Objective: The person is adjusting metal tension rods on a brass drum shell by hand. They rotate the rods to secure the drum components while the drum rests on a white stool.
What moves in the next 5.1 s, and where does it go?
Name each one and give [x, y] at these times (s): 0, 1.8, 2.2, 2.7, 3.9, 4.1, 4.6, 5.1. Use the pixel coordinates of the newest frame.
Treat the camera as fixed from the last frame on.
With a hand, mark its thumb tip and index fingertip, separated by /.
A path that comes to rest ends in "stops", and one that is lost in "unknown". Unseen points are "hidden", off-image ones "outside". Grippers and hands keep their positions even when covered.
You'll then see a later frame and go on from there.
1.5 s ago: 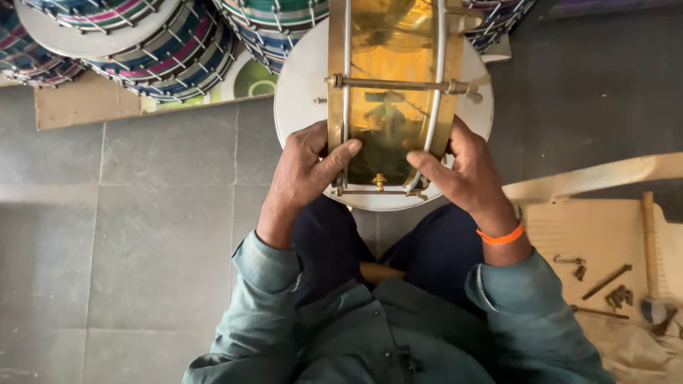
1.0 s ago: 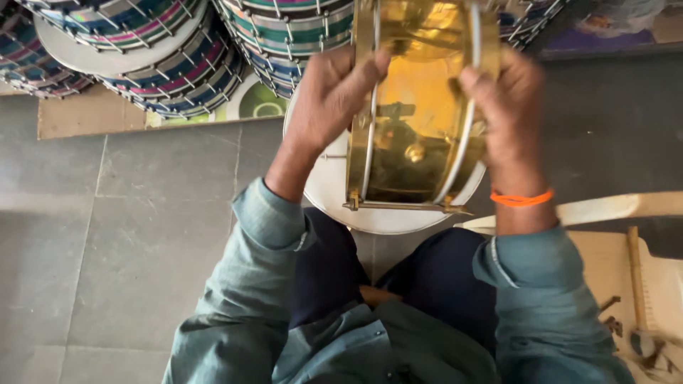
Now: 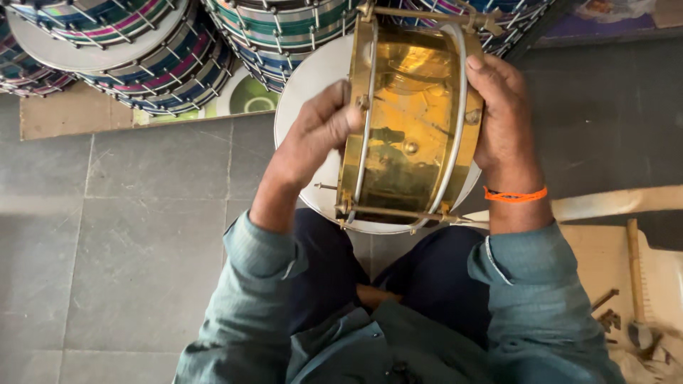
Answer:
brass drum: [410, 123] [428, 121] [416, 120] [420, 128] [403, 115] [405, 122] [422, 109] [425, 135]
metal tension rod: [397, 213] [404, 217] [413, 218] [413, 218] [402, 206] [401, 208] [411, 198] [378, 221]
left hand: [362, 111]/[373, 107] [375, 137]/[375, 161] [328, 115]/[350, 138] [442, 18]/outside outside/[327, 11] [291, 127]/[296, 119] [385, 202]/[379, 166] [380, 14]/[389, 39]
right hand: [476, 63]/[452, 67] [634, 59]/outside [467, 137]/[462, 114] [468, 142]/[465, 114] [474, 203]/[461, 201] [452, 222]/[459, 201] [422, 209]/[431, 199] [481, 41]/[467, 57]

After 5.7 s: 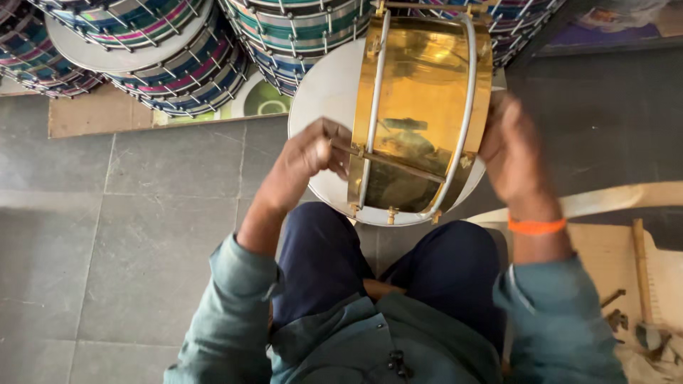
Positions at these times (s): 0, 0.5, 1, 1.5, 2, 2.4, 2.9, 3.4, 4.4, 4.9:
brass drum: [419, 115] [432, 118] [420, 117] [426, 122] [422, 128] [427, 132] [427, 132] [427, 132] [415, 137] [412, 137]
metal tension rod: [388, 162] [399, 169] [410, 158] [402, 163] [395, 164] [399, 157] [406, 156] [415, 150] [403, 148] [403, 153]
left hand: [327, 145]/[347, 138] [395, 174]/[375, 159] [406, 161]/[388, 151] [383, 173]/[372, 163] [360, 176]/[357, 181] [341, 149]/[339, 120] [347, 142]/[353, 130] [350, 143]/[352, 138] [337, 152]/[335, 137] [341, 158]/[337, 140]
right hand: [516, 111]/[473, 91] [512, 138]/[546, 120] [421, 25]/[430, 23] [495, 165]/[502, 151] [446, 169]/[466, 161] [460, 184]/[496, 157] [444, 174]/[457, 174] [456, 160]/[476, 165] [442, 169]/[489, 131] [441, 174]/[465, 156]

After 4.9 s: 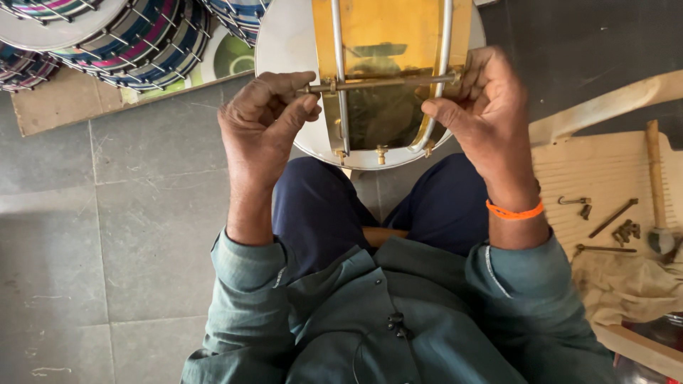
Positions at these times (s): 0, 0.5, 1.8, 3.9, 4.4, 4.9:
brass drum: [391, 62] [402, 66] [401, 62] [410, 101] [401, 102] [385, 82]
metal tension rod: [382, 82] [407, 81] [402, 66] hidden [428, 72] [391, 60]
left hand: [314, 100]/[306, 80] [333, 102]/[334, 78] [352, 77]/[329, 51] unknown
right hand: [428, 99]/[453, 75] [439, 99]/[463, 71] [421, 108]/[439, 74] [440, 90]/[465, 96] [428, 99]/[450, 104] [430, 78]/[446, 68]

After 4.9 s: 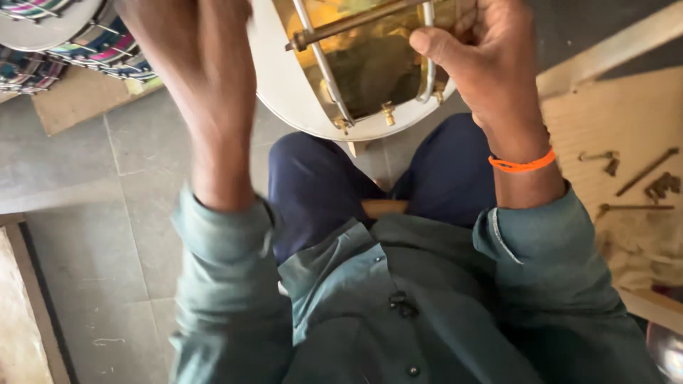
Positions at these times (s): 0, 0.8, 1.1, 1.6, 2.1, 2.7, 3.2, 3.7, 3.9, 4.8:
brass drum: [365, 45] [401, 21] [397, 29] [356, 48] [347, 28] outside outside outside outside outside
metal tension rod: [363, 18] [401, 34] [393, 34] [366, 32] [363, 31] [363, 31] [363, 31] [363, 31] [363, 31] [393, 24]
left hand: [245, 5]/[246, 30] [367, 50]/[345, 75] [358, 54]/[342, 72] [310, 68]/[256, 27] [256, 78]/[215, 43] [254, 93]/[224, 60] [223, 129]/[216, 109] [274, 98]/[263, 77] [280, 98]/[267, 77] [394, 24]/[387, 9]
right hand: [418, 34]/[435, 20] [445, 51]/[463, 24] [438, 52]/[459, 30] [526, 85]/[524, 72] [616, 186]/[624, 184] [518, 107]/[519, 101] [598, 175]/[609, 171] [630, 36]/[641, 29] [637, 88]/[638, 79] [491, 2]/outside

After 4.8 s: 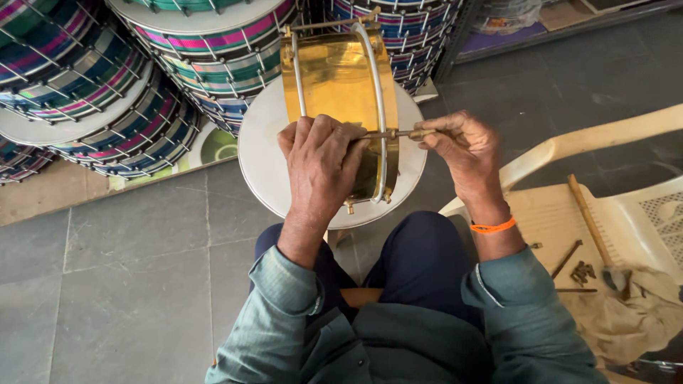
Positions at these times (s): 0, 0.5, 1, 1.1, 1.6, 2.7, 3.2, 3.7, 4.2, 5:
right hand: [428, 134]/[429, 126] [428, 134]/[430, 128] [431, 127]/[430, 116] [431, 126]/[428, 118] [430, 121]/[426, 138] [437, 136]/[427, 117] [429, 116]/[420, 125] [428, 138]/[426, 122] [450, 142]/[432, 133] [452, 152]/[422, 140]

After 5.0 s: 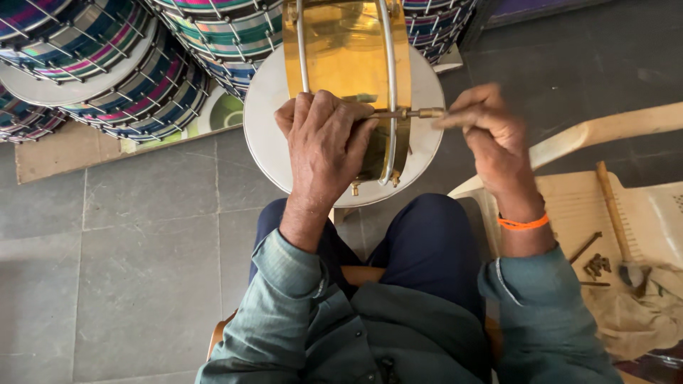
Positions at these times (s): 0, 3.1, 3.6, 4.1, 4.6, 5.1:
brass drum: [348, 85] hidden [364, 101] [376, 78] [360, 93] [353, 91]
metal tension rod: [377, 114] hidden hidden [433, 88] [382, 112] [379, 113]
brass tension nut: [431, 113] hidden hidden [473, 85] [433, 110] [430, 112]

